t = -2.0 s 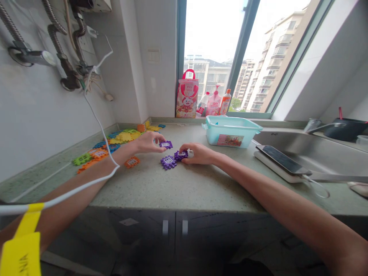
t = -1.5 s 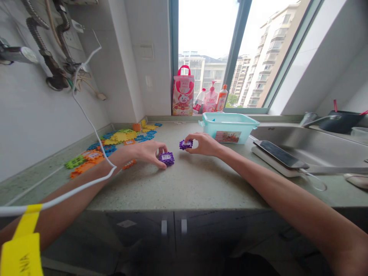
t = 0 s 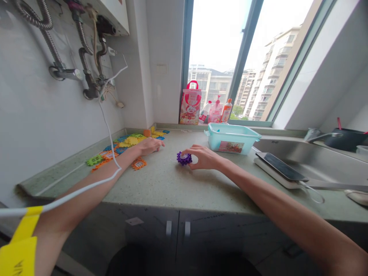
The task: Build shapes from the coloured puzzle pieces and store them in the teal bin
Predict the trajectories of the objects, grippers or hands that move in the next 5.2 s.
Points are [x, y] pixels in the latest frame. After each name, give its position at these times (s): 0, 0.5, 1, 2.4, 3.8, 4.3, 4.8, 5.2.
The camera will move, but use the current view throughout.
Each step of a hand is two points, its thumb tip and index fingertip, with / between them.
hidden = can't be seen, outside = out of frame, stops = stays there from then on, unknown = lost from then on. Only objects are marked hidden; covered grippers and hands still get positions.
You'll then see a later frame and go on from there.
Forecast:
stack of purple puzzle pieces: [184, 159] [233, 112] [238, 123] hidden hidden hidden hidden hidden
left hand: [162, 143]/[164, 148] [157, 141]/[160, 145] [155, 140]/[158, 142] [160, 147]/[162, 146] unknown
right hand: [189, 165]/[181, 157] [234, 121]/[234, 110] [236, 126]/[240, 122] [202, 150]/[197, 150] [201, 154]/[197, 155] stops

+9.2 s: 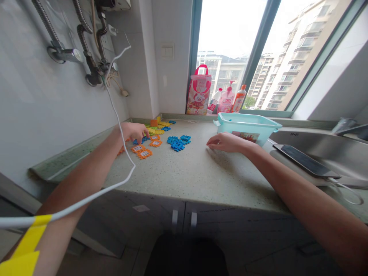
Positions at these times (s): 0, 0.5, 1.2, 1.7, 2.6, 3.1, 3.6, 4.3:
blue puzzle piece: hidden hidden hidden hidden [139, 141] [147, 132] [155, 123] [191, 159]
blue puzzle piece: [178, 146] [182, 148] [192, 146] stops
orange puzzle piece: [155, 143] [170, 148] [178, 148] hidden hidden hidden hidden hidden

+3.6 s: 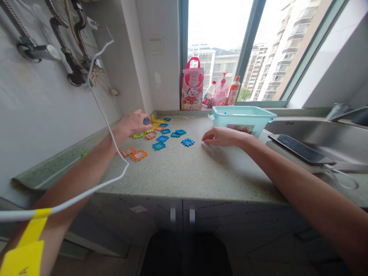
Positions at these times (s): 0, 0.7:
blue puzzle piece: [147, 121] [186, 155]
left hand: [152, 127]/[151, 122] [147, 136]/[152, 133]

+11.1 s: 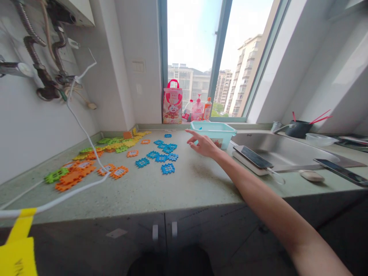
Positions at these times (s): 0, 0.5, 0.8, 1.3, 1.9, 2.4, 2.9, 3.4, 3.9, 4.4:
blue puzzle piece: [142, 163] [142, 163] [142, 163] [142, 163] [142, 163] [142, 163] [142, 163] [142, 163] [141, 158] [151, 153]
blue puzzle piece: [168, 136] [168, 136] [168, 136] [168, 136] [167, 136] [165, 145] [172, 151] stops
blue puzzle piece: [172, 157] [172, 157] [172, 157] [172, 157] [172, 157] [176, 165] [183, 171] stops
blue puzzle piece: [162, 159] [162, 159] [162, 159] [162, 159] [162, 159] [167, 174] stops
blue puzzle piece: hidden hidden hidden hidden hidden hidden [186, 161] [186, 161] [185, 159] [173, 150]
right hand: [192, 144]/[185, 129] [191, 144]/[184, 130] [190, 146]/[183, 138] [181, 149]/[177, 141] [160, 139]/[164, 135] [163, 153]/[162, 150] [178, 152]/[174, 147] [187, 156]/[185, 154] [190, 163]/[185, 159] [173, 155]/[173, 151]

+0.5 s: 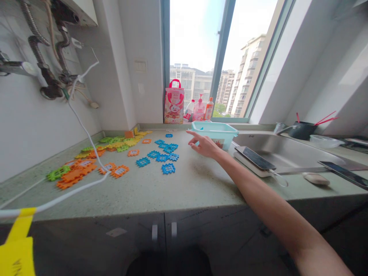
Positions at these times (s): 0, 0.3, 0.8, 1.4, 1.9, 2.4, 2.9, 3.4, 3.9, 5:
blue puzzle piece: [143, 162] [143, 162] [143, 162] [143, 162] [143, 162] [143, 162] [143, 162] [141, 157] [152, 153] [158, 161]
blue puzzle piece: [169, 136] [169, 136] [169, 136] [167, 136] [165, 145] [173, 151] [173, 151] [173, 151] [172, 151] hidden
blue puzzle piece: [173, 157] [173, 157] [173, 157] [173, 157] [176, 165] [183, 171] stops
blue puzzle piece: [162, 158] [162, 158] [162, 158] [162, 158] [168, 174] stops
blue puzzle piece: hidden hidden hidden hidden hidden [186, 161] [186, 161] [186, 160] [173, 150] [175, 151]
right hand: [192, 145]/[185, 130] [190, 146]/[184, 138] [181, 149]/[178, 140] [160, 139]/[165, 135] [163, 153]/[162, 150] [178, 152]/[175, 147] [188, 156]/[186, 154] [191, 164]/[186, 159] [173, 155]/[174, 151] [173, 158]/[175, 152]

